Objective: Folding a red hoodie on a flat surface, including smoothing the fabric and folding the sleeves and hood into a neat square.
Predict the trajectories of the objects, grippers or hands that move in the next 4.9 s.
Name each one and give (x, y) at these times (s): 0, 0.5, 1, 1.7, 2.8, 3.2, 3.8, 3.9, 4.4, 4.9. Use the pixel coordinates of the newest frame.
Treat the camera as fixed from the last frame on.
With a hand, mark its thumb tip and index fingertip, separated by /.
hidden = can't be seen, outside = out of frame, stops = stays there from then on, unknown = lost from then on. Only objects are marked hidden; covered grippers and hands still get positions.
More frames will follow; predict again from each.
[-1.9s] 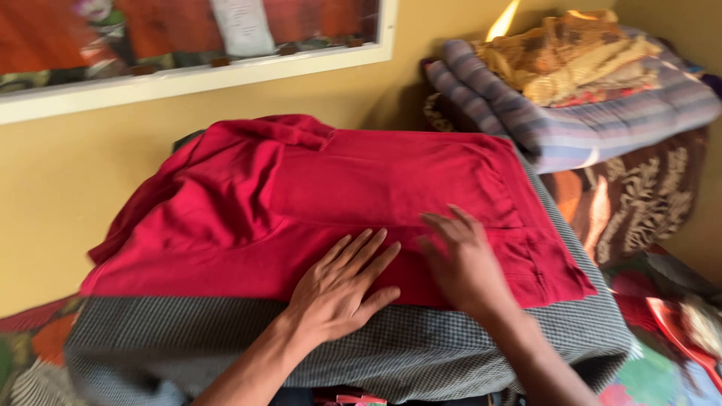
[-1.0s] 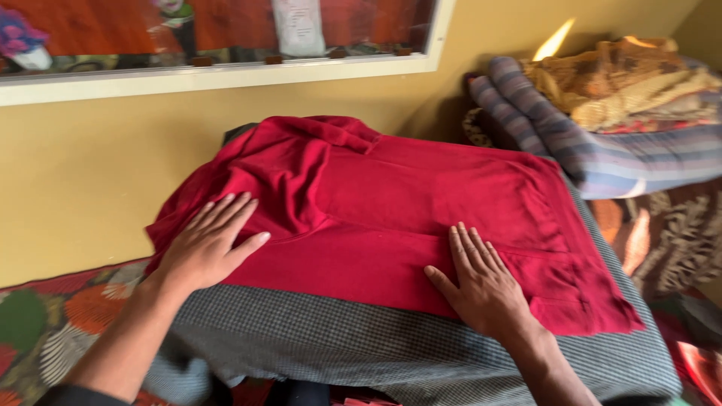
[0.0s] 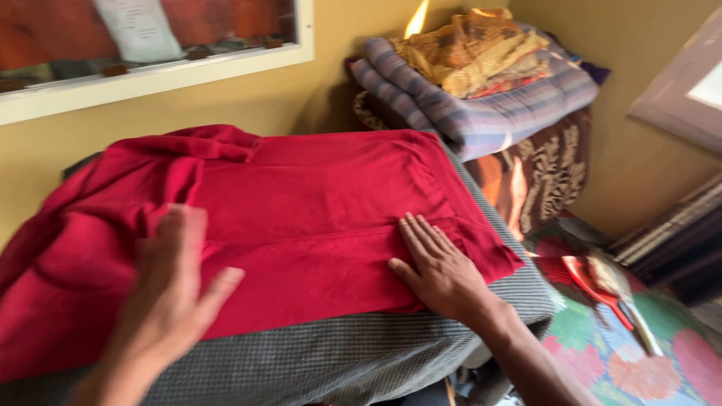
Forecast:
red hoodie: (254, 231) (265, 226) (273, 232) (282, 222) (278, 228) stops
left hand: (234, 277)/(197, 213) (290, 272)/(265, 224) (249, 304)/(231, 250) (43, 299)/(18, 297) (272, 266)/(255, 202) (281, 272)/(256, 194) (275, 247)/(272, 243) stops
right hand: (393, 267)/(402, 220) (432, 259)/(445, 216) (380, 268)/(374, 221) (385, 268)/(379, 220) (378, 270)/(375, 221) (377, 270)/(374, 220) (376, 270)/(373, 222) (376, 270)/(373, 222) (337, 271)/(335, 224) (338, 276)/(339, 226)

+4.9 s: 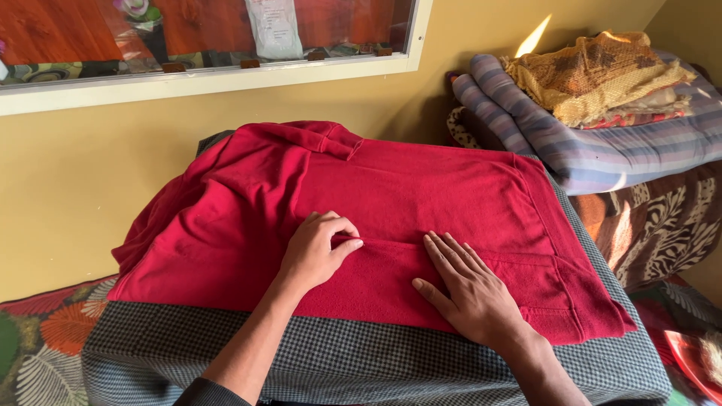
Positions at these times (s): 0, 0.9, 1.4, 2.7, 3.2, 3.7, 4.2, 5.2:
red hoodie: (367, 228) (358, 232) (366, 219) (371, 210) (369, 230) (357, 232) (358, 230) (363, 224)
left hand: (361, 242)/(355, 241) (281, 249)/(269, 200) (220, 230)/(202, 198) (320, 130)/(320, 133) (210, 219)/(219, 192) (213, 245)/(211, 236) (210, 244)/(185, 216) (195, 274)/(197, 239)
right hand: (419, 287)/(426, 238) (440, 291)/(450, 240) (345, 291)/(328, 246) (347, 252)/(354, 215) (403, 241)/(390, 209) (582, 282)/(553, 231) (551, 275)/(572, 237) (623, 289)/(638, 254)

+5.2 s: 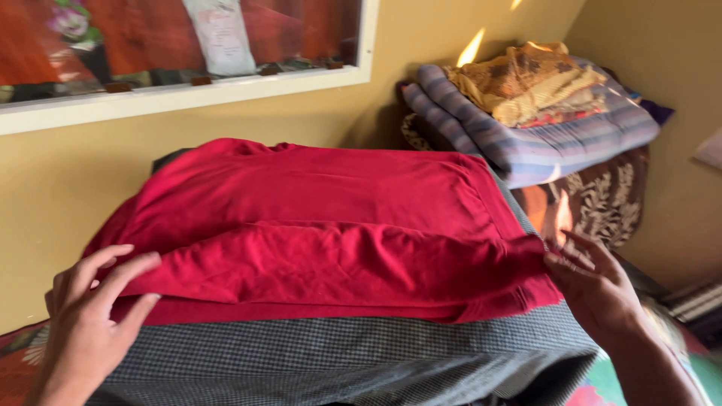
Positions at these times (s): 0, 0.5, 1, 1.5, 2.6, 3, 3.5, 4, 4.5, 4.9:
left hand: (154, 297)/(153, 261) (148, 321)/(160, 304) (191, 278)/(192, 278) (182, 259)/(181, 263) (200, 248)/(191, 227) (294, 247)/(285, 224) (282, 227)/(282, 222) (278, 218)/(278, 213) (263, 232)/(263, 224) (259, 223)/(260, 216)
right hand: (554, 267)/(563, 235) (542, 256)/(535, 253) (544, 242)/(545, 242) (528, 241)/(537, 230) (302, 286)/(321, 240) (337, 283)/(355, 238) (486, 250)/(489, 239) (491, 242)/(493, 234) (524, 257)/(525, 239) (528, 245)/(540, 235)

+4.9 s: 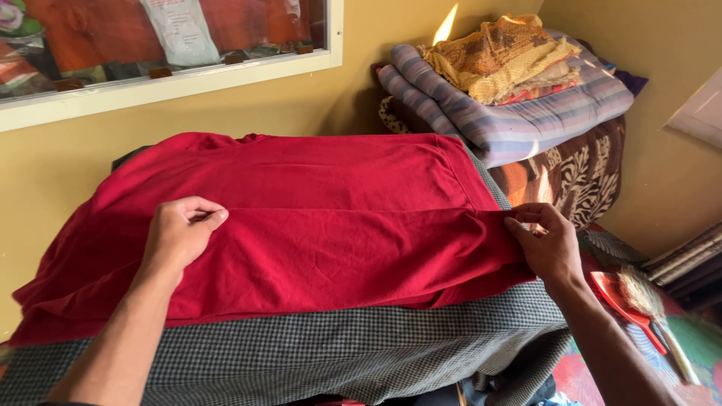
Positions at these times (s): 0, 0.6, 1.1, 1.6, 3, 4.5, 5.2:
left hand: (224, 216)/(225, 209) (281, 217)/(281, 196) (285, 205)/(287, 202) (323, 261)/(310, 211) (299, 314)/(291, 251) (62, 322)/(65, 291) (58, 322)/(61, 297)
right hand: (503, 220)/(515, 210) (521, 240)/(538, 207) (520, 250)/(535, 220) (521, 256)/(535, 226) (394, 282)/(417, 231) (316, 282)/(319, 226) (309, 279)/(317, 225)

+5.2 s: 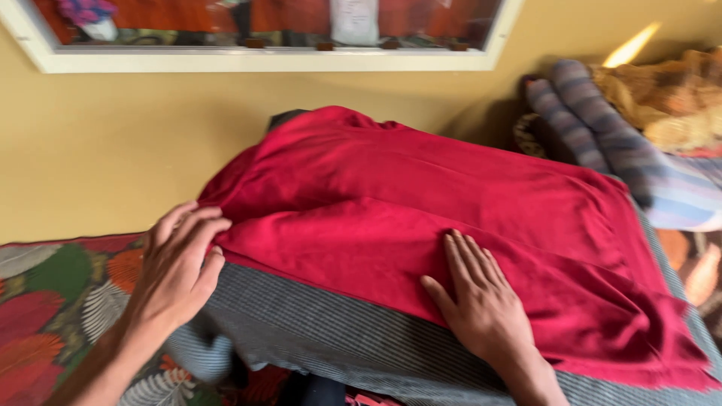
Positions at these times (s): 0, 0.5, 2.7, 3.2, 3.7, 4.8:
red hoodie: (420, 231) (423, 226) (393, 229) (404, 213) (418, 231) (439, 230)
left hand: (223, 248)/(229, 227) (396, 250)/(380, 202) (357, 102)/(332, 111) (328, 16)/(329, 22) (355, 143)/(335, 147) (381, 233)/(345, 241)
right hand: (427, 288)/(451, 237) (450, 291)/(477, 244) unknown

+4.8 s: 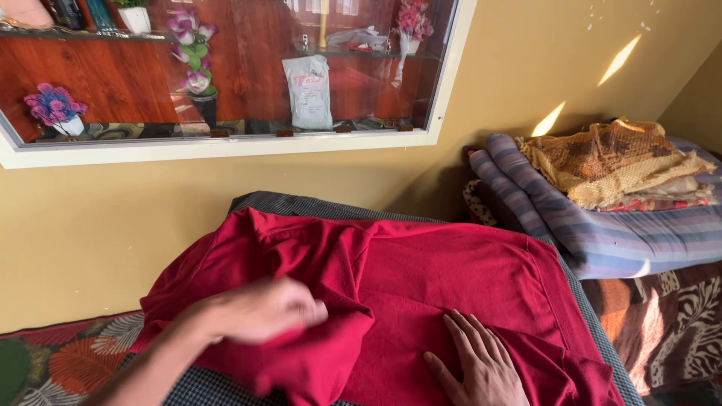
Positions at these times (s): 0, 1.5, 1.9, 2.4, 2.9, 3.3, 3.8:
left hand: (323, 321)/(288, 332) (252, 209)/(245, 217) (262, 235)/(256, 240) (269, 229)/(236, 223) (420, 268)/(400, 241) (404, 263)/(379, 237) (379, 257)/(345, 233)
right hand: (428, 359)/(447, 313) (547, 277)/(536, 257) (563, 299)/(544, 276) (569, 314)/(547, 292) (442, 276)/(459, 250) (486, 278)/(513, 264) (492, 278)/(528, 267)

